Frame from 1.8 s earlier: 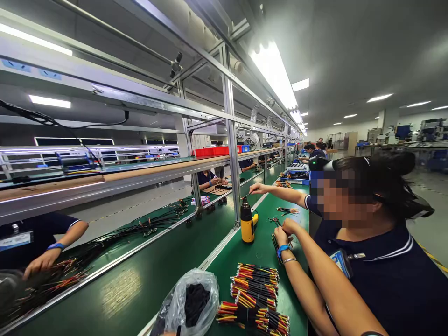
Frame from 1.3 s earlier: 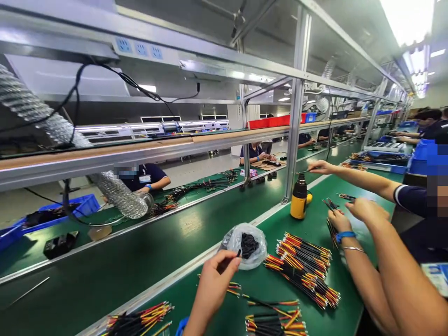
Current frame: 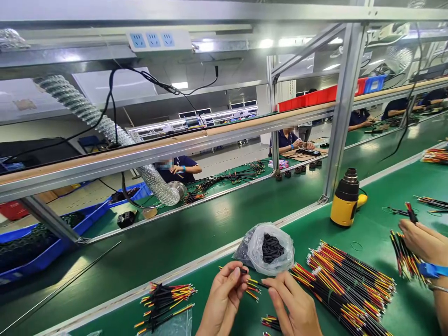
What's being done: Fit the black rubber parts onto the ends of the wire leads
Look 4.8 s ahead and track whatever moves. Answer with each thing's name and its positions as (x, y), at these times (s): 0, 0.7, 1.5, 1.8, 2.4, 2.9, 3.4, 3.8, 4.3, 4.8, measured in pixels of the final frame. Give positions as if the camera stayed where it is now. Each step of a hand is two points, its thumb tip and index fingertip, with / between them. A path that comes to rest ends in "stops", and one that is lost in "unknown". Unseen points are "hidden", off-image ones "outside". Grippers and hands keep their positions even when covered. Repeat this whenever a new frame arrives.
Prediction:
black wire lead with coloured ends: (262, 284) (263, 285) (263, 291) (261, 293) (261, 293) (268, 309) (285, 280) (279, 281) (271, 282) (271, 286)
black wire lead with coloured ends: hidden hidden hidden hidden hidden hidden (290, 326) (269, 289) (264, 287) (269, 289)
left hand: (243, 268)/(241, 264) (245, 271)/(243, 265) (252, 284)/(251, 285) (256, 289)/(254, 291) (264, 297)/(263, 293) (273, 311)/(274, 309) (272, 323)/(279, 317) (260, 290)/(261, 294) (253, 281)/(249, 275) (262, 283)/(259, 284)
right hand: (274, 292)/(261, 282) (271, 290)/(263, 287) (271, 295)/(266, 302) (267, 299)/(261, 292) (270, 299)/(262, 297) (274, 308)/(265, 311) (280, 278)/(276, 277) (274, 280)/(272, 283) (272, 284)/(267, 285) (269, 288)/(266, 287)

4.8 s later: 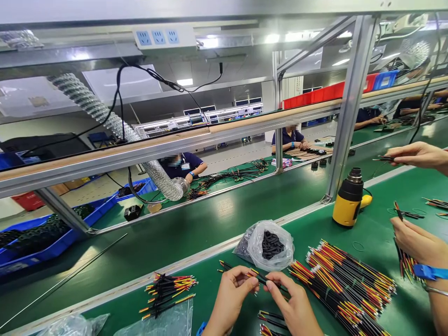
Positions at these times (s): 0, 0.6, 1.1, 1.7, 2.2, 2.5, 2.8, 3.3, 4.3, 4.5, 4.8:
black wire lead with coloured ends: (269, 281) (270, 284) (275, 281) (278, 276) (281, 271) (283, 268) (280, 276) (282, 280) (282, 283) (278, 283) (276, 284)
black wire lead with coloured ends: (267, 284) (269, 286) (274, 284) (277, 279) (280, 273) (281, 270) (278, 279) (281, 283) (281, 284) (277, 284) (275, 286)
small black rubber sleeve: hidden hidden hidden hidden hidden (256, 258) (254, 263) (254, 266) (256, 269) stops
left hand: (260, 278)/(257, 278) (253, 273)/(252, 272) (226, 265)/(231, 264) (275, 248)/(272, 253) (263, 245)/(263, 243) (256, 255)/(255, 253) (254, 260)/(252, 258) (253, 260)/(250, 258) (254, 272)/(260, 268) stops
right hand: (267, 282)/(264, 282) (266, 281)/(264, 282) (271, 278)/(269, 277) (279, 266)/(273, 263) (282, 261)/(276, 261) (283, 268)/(279, 265) (277, 276)/(273, 274) (277, 278)/(274, 275) (281, 284)/(278, 280) (280, 285)/(277, 281) (278, 286)/(275, 282)

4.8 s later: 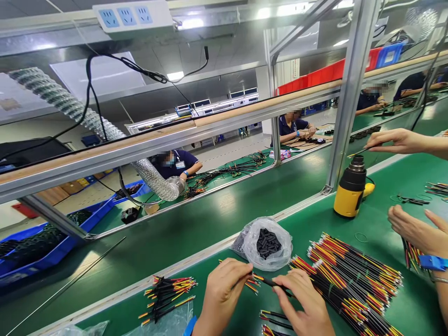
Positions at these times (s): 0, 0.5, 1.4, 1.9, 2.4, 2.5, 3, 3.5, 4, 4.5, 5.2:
small black rubber sleeve: (251, 273) (251, 279) (254, 281) (267, 282) (268, 276) (269, 277) (271, 279) (272, 280) (274, 285) (274, 288) hidden
left hand: (250, 275)/(256, 270) (244, 281)/(257, 273) (264, 296)/(258, 284) (266, 282)/(264, 281) (260, 271)/(259, 266) (259, 268)/(258, 269) (261, 272)/(260, 274) (272, 283)/(271, 285) (272, 288)/(274, 295) (271, 288)/(272, 294) (269, 279)/(269, 284)
right hand: (279, 287)/(275, 284) (273, 294)/(267, 291) (269, 285)/(267, 289) (275, 287)/(271, 285) (276, 281)/(271, 279) (276, 282)/(271, 280) (273, 281)/(270, 282) (272, 281)/(268, 283) (275, 288)/(271, 286) (275, 288)/(270, 289) (270, 284)/(262, 283)

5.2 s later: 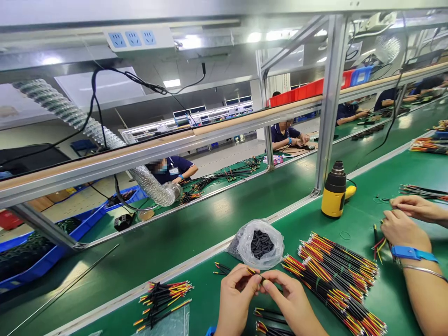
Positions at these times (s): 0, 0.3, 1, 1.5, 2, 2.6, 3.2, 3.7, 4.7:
black wire lead with coloured ends: (263, 277) (259, 274) (305, 223) (348, 159) (348, 156) (347, 159) (348, 158) (351, 158) (295, 200)
black wire lead with coloured ends: (262, 280) (258, 277) (304, 225) hidden hidden hidden hidden hidden (291, 203)
left hand: (262, 275)/(262, 280) (256, 265)/(257, 269) (288, 232)/(285, 220) (264, 225)/(264, 213) (261, 227)/(264, 218) (257, 225)/(259, 217) (256, 224)/(258, 218) (254, 224)/(257, 219) (258, 230)/(260, 227)
right hand: (263, 280)/(255, 280) (260, 276)/(259, 292) (315, 227)/(312, 241) (346, 165)/(350, 159) (348, 164)/(352, 160) (346, 159)/(350, 159) (347, 166)/(352, 161) (352, 166)/(356, 162) (292, 203)/(289, 202)

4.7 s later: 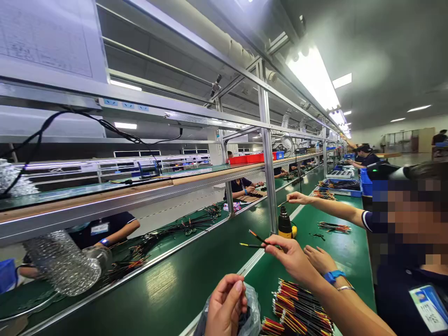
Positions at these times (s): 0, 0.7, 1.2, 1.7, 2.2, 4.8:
black wire lead with coloured ends: (266, 243) (262, 260) (254, 275) (255, 282) (258, 298) hidden
black wire lead with coloured ends: (263, 246) (256, 266) (250, 283) (251, 292) (248, 308) hidden
left hand: (243, 281)/(242, 280) (248, 282)/(244, 280) (244, 283)/(240, 279) (249, 288)/(244, 274) (256, 291)/(251, 292) (247, 316)/(248, 322)
right hand: (265, 246)/(261, 246) (261, 264)/(261, 276) (255, 278)/(254, 295) (257, 289)/(255, 306) (257, 309)/(256, 327) unknown

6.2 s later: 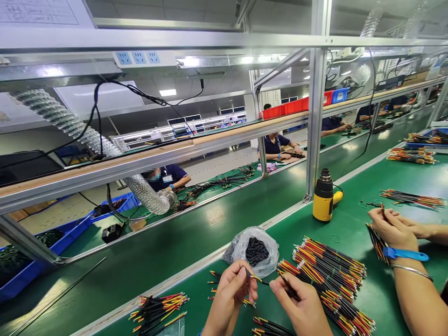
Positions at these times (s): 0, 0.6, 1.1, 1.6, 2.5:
black wire lead with coloured ends: (260, 280) (268, 286) (268, 290) (273, 297) (273, 305)
black wire lead with coloured ends: (291, 289) (295, 304) (297, 322) (304, 315) (308, 317)
small black rubber sleeve: (247, 273) (258, 282) (259, 287) hidden hidden
left hand: (248, 265)/(252, 278) (260, 278)/(264, 285) (265, 289)/(269, 287) (276, 297)/(278, 299) (279, 305)/(283, 305)
right hand: (271, 282)/(275, 296) (275, 288)/(272, 296) (273, 294)/(272, 293) (278, 297)/(277, 315) (281, 305)/(273, 314)

